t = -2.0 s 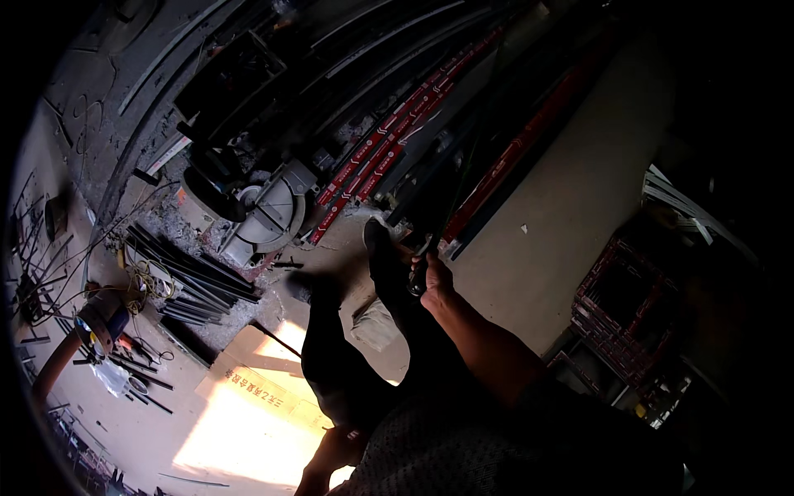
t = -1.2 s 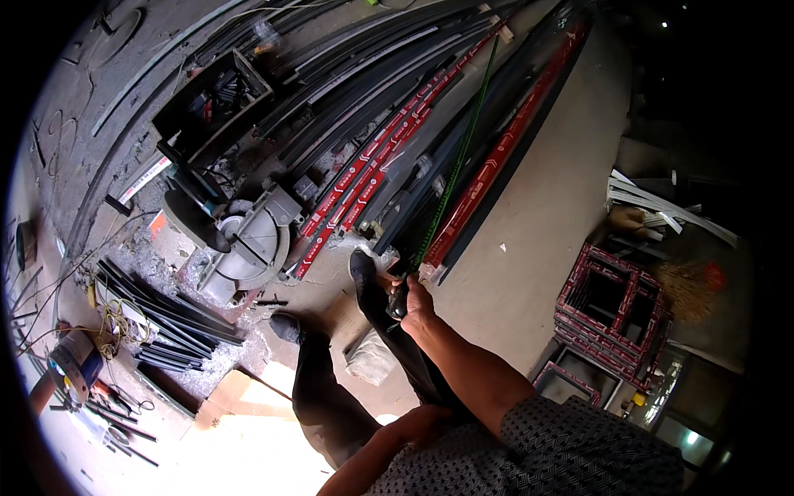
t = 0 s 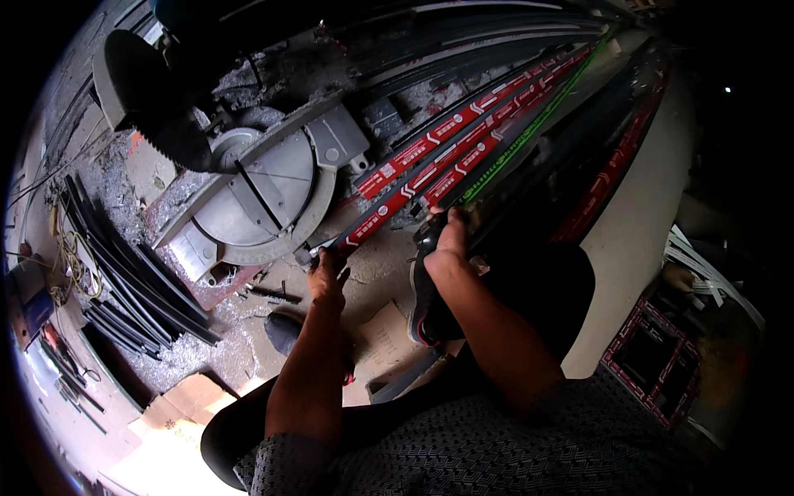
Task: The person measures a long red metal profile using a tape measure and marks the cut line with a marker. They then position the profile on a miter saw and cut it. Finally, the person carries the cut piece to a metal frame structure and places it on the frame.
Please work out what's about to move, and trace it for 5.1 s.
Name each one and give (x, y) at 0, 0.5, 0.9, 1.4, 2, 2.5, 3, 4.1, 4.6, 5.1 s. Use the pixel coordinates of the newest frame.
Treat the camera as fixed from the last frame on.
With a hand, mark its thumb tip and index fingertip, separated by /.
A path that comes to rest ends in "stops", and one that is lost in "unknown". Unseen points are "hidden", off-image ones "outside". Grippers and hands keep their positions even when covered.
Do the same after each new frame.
long red metal profile: (434, 171) (561, 209) (589, 205) (592, 210) (605, 211) (598, 203) (573, 161) (461, 135) (434, 149) (421, 137)
tape measure with green blade: (431, 232) (447, 251) (453, 261) (447, 262) (442, 258) (441, 257) (431, 259) (443, 254) (441, 255) (452, 239)
left hand: (322, 247)/(330, 250) (353, 258)/(361, 267) (384, 269)/(384, 277) (386, 270)/(386, 278) (390, 273)/(383, 277) (371, 252)/(365, 256) (327, 214)/(329, 219) (276, 194)/(284, 199) (272, 204)/(277, 210) (288, 188)/(283, 198)
right hand: (451, 204)/(436, 206) (473, 222)/(455, 229) (476, 236)/(462, 243) (470, 234)/(452, 242) (465, 233)/(448, 242) (463, 229)/(446, 241) (461, 225)/(440, 236) (466, 227)/(445, 234) (463, 222)/(444, 230) (470, 218)/(449, 222)

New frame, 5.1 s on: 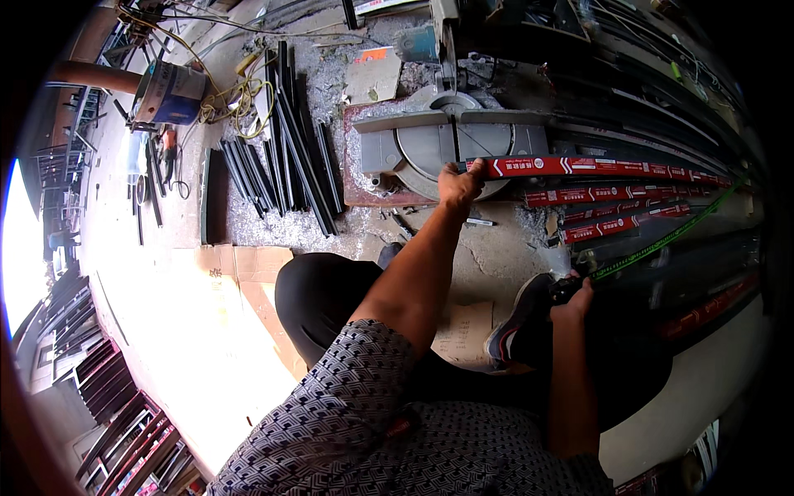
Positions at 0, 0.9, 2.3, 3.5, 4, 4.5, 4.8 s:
long red metal profile: (595, 166) (562, 154) (543, 166) (519, 159) (524, 164) (516, 169) (516, 169)
tape measure with green blade: (566, 289) (537, 267) (545, 297) (512, 310) (517, 315) (540, 318) (537, 310)
left hand: (482, 159)/(470, 168) (362, 171)/(363, 178) (344, 175)/(351, 179) (356, 171)/(358, 174) (364, 175)/(366, 174) (312, 150)/(325, 141) (235, 202)/(244, 201)
right hand: (588, 279)/(572, 272) (563, 247)/(545, 247) (569, 260)/(543, 271) (512, 297)/(505, 308) (514, 301)/(510, 314) (539, 304)/(541, 315) (534, 291)/(542, 302)

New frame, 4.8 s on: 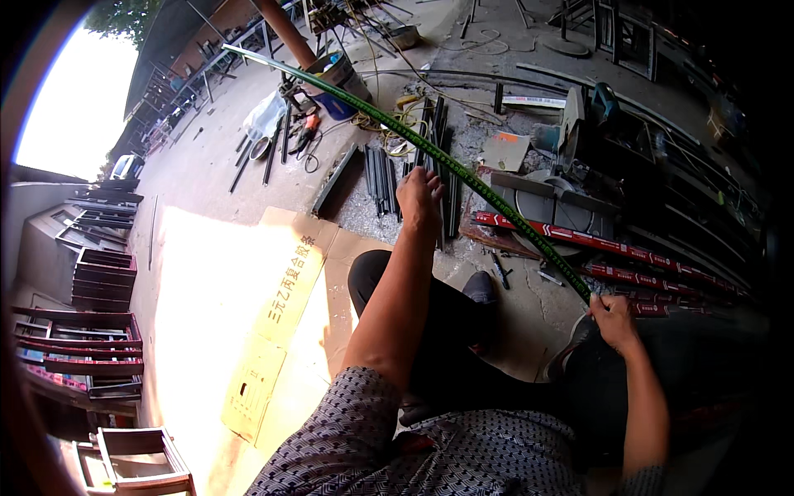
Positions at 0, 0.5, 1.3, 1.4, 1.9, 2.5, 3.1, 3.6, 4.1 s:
long red metal profile: (589, 243) (589, 243) (589, 243) (589, 243) (570, 241) (567, 250) stops
tape measure with green blade: (593, 304) (570, 290) (544, 303) (545, 304) (548, 300) (556, 302) stops
left hand: (419, 167)/(425, 171) (428, 147)/(429, 156) (467, 236)/(459, 237) (473, 236)/(464, 236) (483, 223)/(479, 226) (487, 221)/(484, 225) (488, 220)/(482, 225) (486, 219)/(481, 224) (483, 216)/(483, 220)
right hand: (591, 295)/(593, 313) (569, 285)/(580, 300) (542, 297)/(549, 306) (543, 299)/(549, 307) (543, 291)/(548, 292) (558, 245)/(560, 224) (559, 244)/(561, 225) (554, 241)/(556, 224) (553, 244)/(552, 222)

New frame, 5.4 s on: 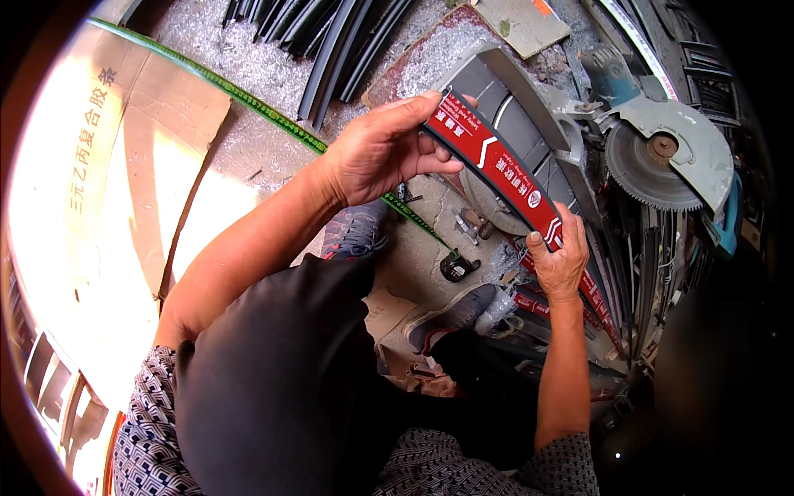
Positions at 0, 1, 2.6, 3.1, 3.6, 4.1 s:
long red metal profile: (541, 212) (542, 212) (540, 214) (534, 211) (528, 211) (499, 205)
left hand: (430, 91)/(469, 107) (430, 88)/(471, 107) (430, 91)/(468, 106) (421, 90)/(464, 108) (429, 99)/(457, 115) (407, 88)/(414, 101)
right hand: (526, 235)/(556, 204) (526, 235)/(555, 205) (523, 233)/(552, 204) (520, 229)/(548, 204) (514, 228)/(542, 202) (509, 219)/(537, 194)

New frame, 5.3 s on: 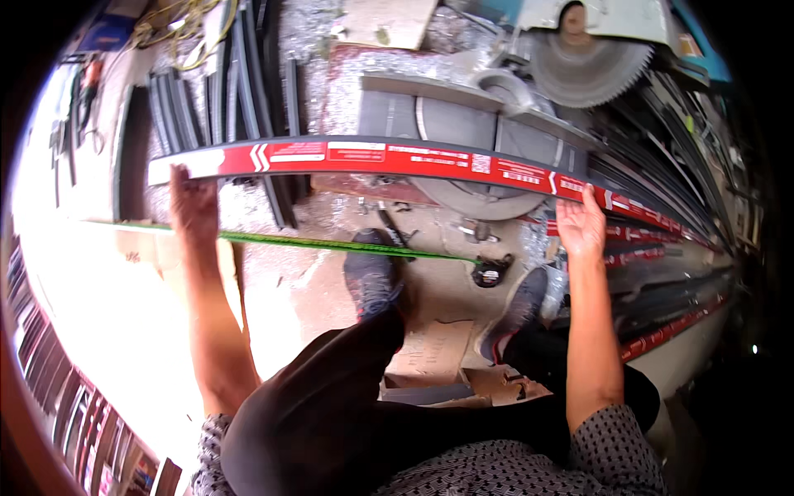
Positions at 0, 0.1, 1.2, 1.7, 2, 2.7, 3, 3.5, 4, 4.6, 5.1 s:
long red metal profile: (478, 165) (454, 156) (349, 139) (366, 143) (345, 148) (430, 147) (438, 153) (428, 150) (389, 149) (326, 151) (323, 154)
tape measure with green blade: (489, 273) (489, 273) (489, 273) (489, 273) (489, 273) (471, 268) (467, 266) (473, 272) (498, 264) (497, 233) (514, 208)
left hand: (150, 185)/(162, 182) (164, 174)/(179, 173) (188, 154)/(200, 155) (314, 138)/(333, 145) (283, 145)/(297, 154) (221, 150)/(230, 145) (203, 158)/(212, 156) (207, 154)/(215, 150) (216, 152)/(235, 161) (225, 155)/(228, 179) (264, 172)/(253, 159)
right hand: (579, 177)/(574, 175) (574, 175)/(569, 172) (560, 161)/(544, 154) (462, 138)/(445, 136) (433, 156)/(417, 157) (472, 276)/(483, 253) (462, 282)/(473, 250) (469, 281)/(472, 252) (490, 268)/(483, 250) (496, 242)/(486, 225) (513, 208)/(507, 196)

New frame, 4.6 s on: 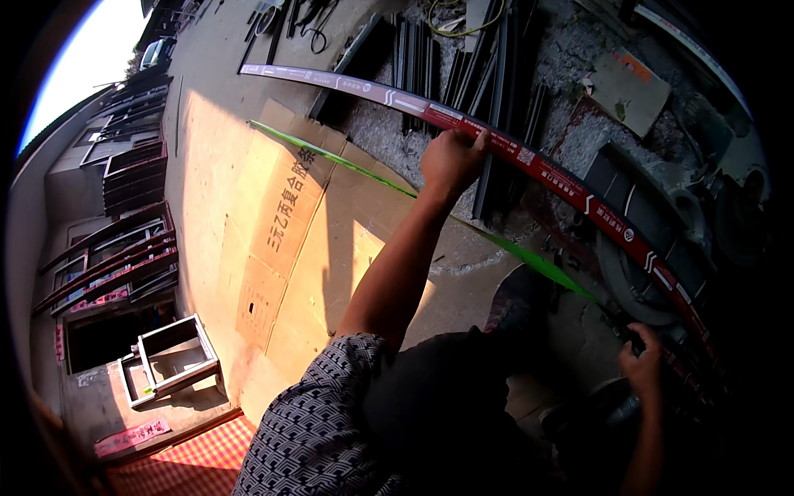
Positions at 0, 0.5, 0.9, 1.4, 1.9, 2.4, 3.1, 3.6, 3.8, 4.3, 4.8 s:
long red metal profile: (573, 192) (575, 194) (575, 194) (575, 194) (575, 194) (575, 194) (619, 229) stops
tape measure with green blade: (634, 340) (659, 327) (674, 329) (675, 326) (672, 323) (658, 299) (659, 288) (658, 281) (657, 279) (654, 275) (652, 274)
left hand: (486, 134)/(473, 153) (517, 172)/(512, 155) (526, 231)/(522, 213) (524, 198)/(525, 190) (527, 192)/(533, 181) (523, 188)/(529, 175) (520, 178)/(544, 149) (519, 173)/(537, 148) stops
right hand: (629, 346)/(631, 328) (660, 327)/(661, 315) (671, 325)/(673, 315) (669, 324)/(670, 315) (666, 320)/(667, 313) (653, 295)/(654, 287) (651, 286)/(653, 280) (651, 278)/(659, 271) (650, 275)/(659, 274) (649, 271)/(660, 269) (650, 268)/(660, 269)

